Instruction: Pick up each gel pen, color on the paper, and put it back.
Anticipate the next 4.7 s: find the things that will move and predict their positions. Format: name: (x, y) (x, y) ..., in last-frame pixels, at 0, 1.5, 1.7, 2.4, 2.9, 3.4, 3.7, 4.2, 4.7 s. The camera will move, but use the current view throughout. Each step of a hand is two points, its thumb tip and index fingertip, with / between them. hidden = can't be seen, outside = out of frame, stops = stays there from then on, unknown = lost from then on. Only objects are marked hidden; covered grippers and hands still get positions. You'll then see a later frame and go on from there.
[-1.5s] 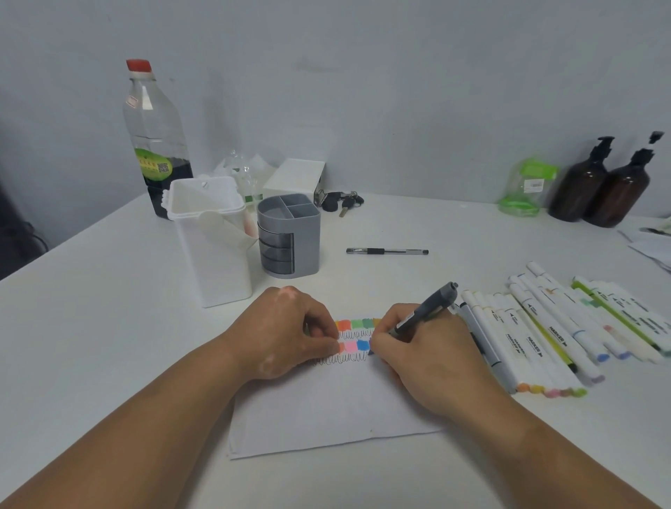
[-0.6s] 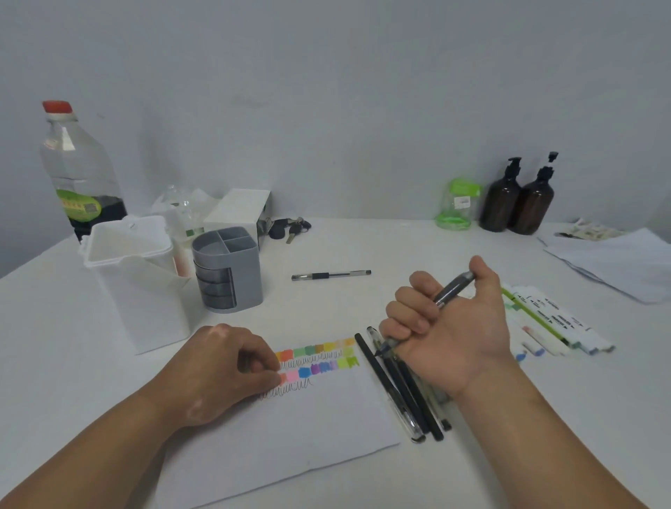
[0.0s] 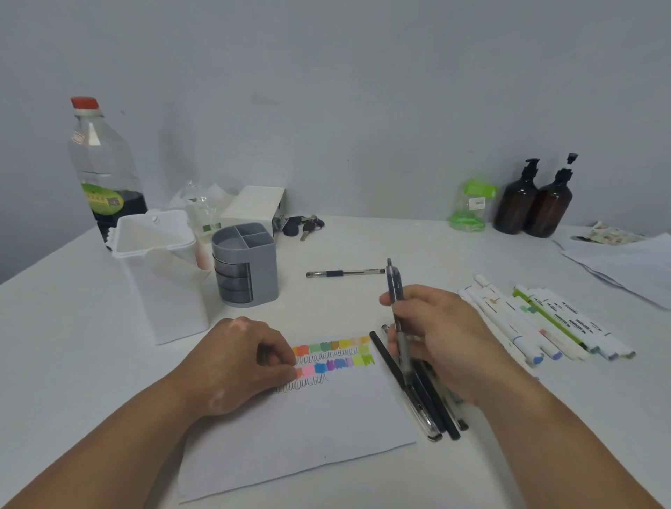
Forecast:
gray retractable gel pen: (399, 320) (399, 396) stops
clear capped gel pen with black grip: (345, 273) (345, 306) (335, 325) (355, 318) (364, 321) (356, 333) (357, 334) (366, 327) (416, 296)
left hand: (301, 370)/(295, 368) (284, 317)/(285, 291) (306, 339)/(315, 310) (321, 334)/(322, 351) (300, 358)/(297, 352) (295, 356)/(292, 350) (295, 356)/(292, 349) (295, 356)/(292, 347) (263, 302)/(264, 309)
right hand: (398, 308)/(381, 307) (365, 301)/(357, 304) (349, 319)/(342, 320) (317, 325)/(321, 333) (325, 350)/(322, 349) (319, 357)/(318, 362) (322, 358)/(321, 366) (329, 353)/(332, 364) (382, 302)/(376, 300)

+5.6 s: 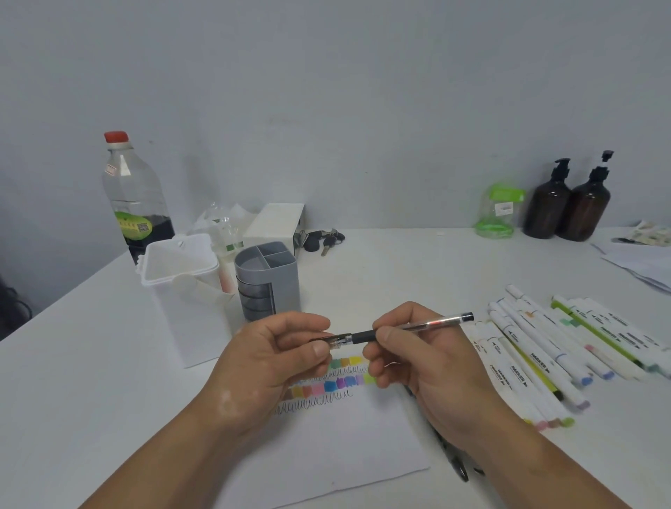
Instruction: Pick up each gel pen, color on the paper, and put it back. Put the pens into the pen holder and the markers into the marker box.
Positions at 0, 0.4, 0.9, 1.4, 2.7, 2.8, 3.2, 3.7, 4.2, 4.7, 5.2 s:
clear capped gel pen with black grip: (401, 329) (396, 324) (437, 282) (409, 401) (416, 410) (416, 410) hidden hidden hidden hidden hidden
bunch of black gel pens: (459, 423) (459, 423) (459, 423) (459, 423) (459, 423) (459, 423) (440, 412) (437, 423) (446, 401) (404, 260) (389, 307)
gray pen holder: (267, 281) (267, 281) (267, 281) (267, 281) (322, 389) (307, 404) (303, 402) (297, 407) (302, 409) (362, 407) (362, 413)
left hand: (324, 352)/(328, 326) (329, 353)/(328, 333) (346, 341)/(340, 312) (325, 362)/(326, 367) (338, 400)/(330, 286) (329, 412)/(321, 293) (344, 428)/(275, 323) (338, 446)/(285, 346) (344, 454)/(292, 348) (411, 449)/(343, 353) (413, 459)/(344, 348)
right hand: (378, 335)/(375, 333) (361, 327)/(358, 328) (416, 276)/(406, 289) (400, 390)/(427, 395) (462, 391)/(468, 400) (472, 399)/(469, 384) (427, 400)/(464, 409) (403, 401)/(421, 398) (426, 377)/(434, 389) (373, 248)/(363, 236) (373, 313)/(355, 284)

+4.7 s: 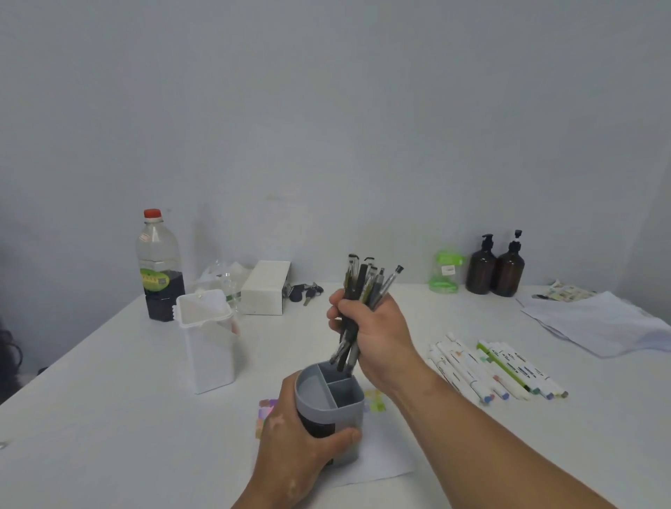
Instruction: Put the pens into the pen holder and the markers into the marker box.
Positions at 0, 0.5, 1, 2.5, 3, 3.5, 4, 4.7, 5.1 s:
bunch of black gel pens: (359, 313) (350, 344) (339, 366) (371, 282) stops
gray pen holder: (330, 409) (329, 410) (329, 412) (369, 309) stops
white plastic marker box: (208, 341) (208, 341) (208, 341) (208, 341) (208, 341) (223, 336) (362, 368) (346, 356) (343, 352)
bunch of gray, yellow, orange and pink markers: (424, 378) (424, 378) (424, 378) (424, 378) (424, 378) (424, 378) (421, 385) (407, 388) (425, 374)
left hand: (361, 438)/(319, 375) (361, 441)/(319, 370) (359, 436)/(320, 372) (360, 326)/(328, 309) (214, 373)/(170, 354) (239, 352)/(209, 315) (380, 399)/(345, 343) (366, 385)/(327, 325) (356, 384)/(324, 320)
right hand: (339, 305)/(332, 299) (339, 347)/(328, 328) (326, 357)/(334, 317) (426, 370)/(429, 366) (366, 417)/(369, 415) (382, 419)/(387, 416) (419, 397)/(433, 389) (393, 392)/(396, 385) (414, 383)/(419, 382)

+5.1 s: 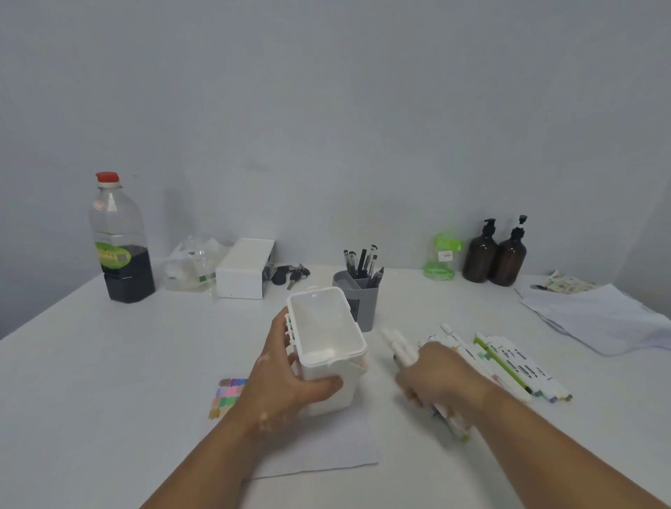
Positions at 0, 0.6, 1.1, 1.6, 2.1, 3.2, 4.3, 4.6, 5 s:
white plastic marker box: (326, 351) (320, 359) (331, 350) (353, 349) (354, 349) (354, 354) (397, 340) (398, 342) (397, 346)
bunch of gray, yellow, orange and pink markers: (419, 376) (329, 306) (341, 370) (367, 373) (366, 373) (365, 376) (411, 364) (412, 368) (413, 376)
bunch of yellow, green, blue and lilac markers: (452, 384) (452, 384) (452, 384) (452, 384) (435, 403) (367, 311) (415, 351) (411, 355) (410, 364)
bunch of pink, coral, purple and blue markers: (472, 364) (472, 364) (472, 364) (472, 364) (472, 364) hidden (457, 367) (447, 371) (467, 365)
left hand: (339, 388)/(306, 310) (346, 402)/(321, 316) (342, 396)/(320, 312) (371, 414)/(340, 313) (366, 404)/(340, 315) (377, 404)/(345, 308) (414, 390)/(385, 313) (413, 396)/(383, 312) (415, 400)/(383, 319)
right hand: (406, 385)/(411, 383) (303, 328)/(307, 305) (323, 370)/(309, 354) (435, 352)/(434, 347) (410, 390)/(405, 383) (330, 330)/(342, 325) (440, 375)/(461, 382) (435, 374)/(441, 371) (449, 364)/(459, 371)

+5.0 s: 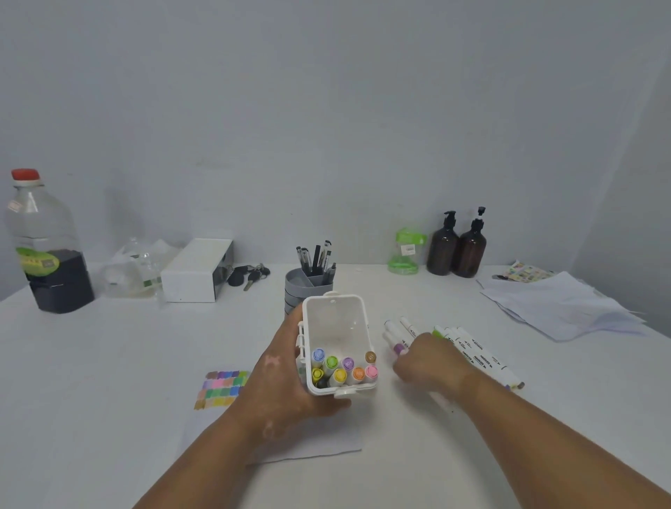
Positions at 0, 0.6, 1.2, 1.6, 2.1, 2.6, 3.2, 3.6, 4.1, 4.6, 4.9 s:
white plastic marker box: (338, 345) (338, 347) (335, 343) (361, 337) (365, 341) (365, 343) (367, 340) (362, 337) (361, 343) (369, 345) (392, 341)
bunch of gray, yellow, orange and pink markers: (353, 376) (353, 376) (348, 369) (373, 362) (378, 369) (379, 372) (383, 366) (379, 359) (375, 370) (383, 372) (405, 367)
bunch of yellow, green, blue and lilac markers: (329, 365) (328, 364) (326, 358) (355, 350) (356, 355) (356, 360) (360, 353) (356, 347) (353, 357) (363, 358) (386, 354)
bunch of pink, coral, purple and blue markers: (416, 360) (343, 278) (373, 337) (375, 334) (374, 338) (372, 340) (373, 335) (363, 331) (368, 338) (385, 340) (409, 337)
bunch of green, blue and peach markers: (456, 360) (456, 360) (456, 360) (456, 360) (431, 363) (424, 365) (418, 235) (365, 273) (363, 331) (377, 332) (401, 327)
left hand: (354, 402)/(326, 317) (353, 397)/(324, 323) (349, 396)/(323, 311) (377, 392)/(350, 314) (383, 395)/(352, 323) (375, 400)/(349, 305) (383, 396)/(356, 307) (381, 390)/(348, 307) (377, 396)/(347, 316) (383, 397)/(357, 317) (409, 396)/(374, 311)
right hand: (402, 360)/(411, 366) (314, 285)/(323, 296) (349, 310)/(355, 293) (421, 312)/(431, 316) (414, 360)/(433, 345) (412, 359)/(415, 356) (385, 242)/(385, 227) (335, 275)/(340, 242) (394, 219)/(384, 246) (359, 301)/(369, 305) (395, 266)/(410, 279)

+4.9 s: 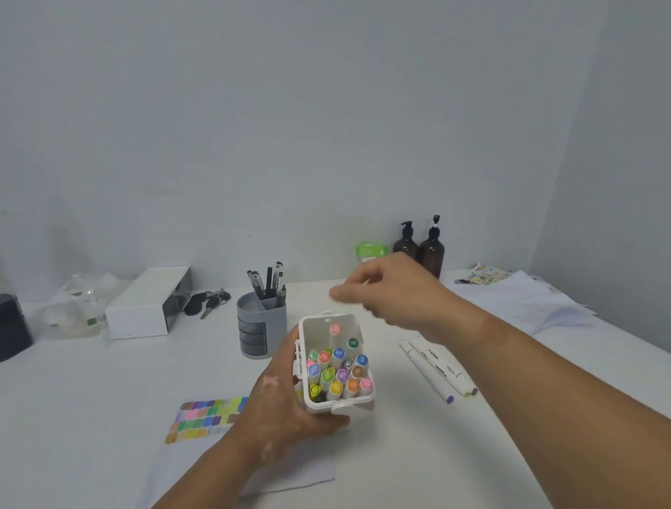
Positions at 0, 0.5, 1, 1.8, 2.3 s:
white plastic marker box: (335, 362) (344, 359) (344, 363) (344, 366) (250, 355)
bunch of gray, yellow, orange and pink markers: (349, 388) (356, 382) (356, 390) (358, 388) (260, 331)
bunch of yellow, green, blue and lilac markers: (324, 378) (333, 372) (333, 377) (334, 377) (237, 326)
bunch of pink, coral, purple and blue markers: (335, 361) (344, 357) (344, 362) (344, 361) (252, 315)
bunch of green, blue and peach markers: (338, 348) (349, 345) (347, 350) (344, 350) (251, 308)
bunch of purple, brown and pale yellow markers: (438, 368) (428, 366) (427, 355) (330, 307) (250, 300)
left hand: (353, 418)/(319, 332) (357, 417)/(326, 331) (358, 421)/(328, 334) (362, 418)/(331, 330) (264, 383)/(248, 314)
right hand: (327, 287)/(343, 299) (415, 365)/(426, 368) (407, 344)/(412, 353) (309, 330)/(317, 321) (339, 331)/(344, 343)

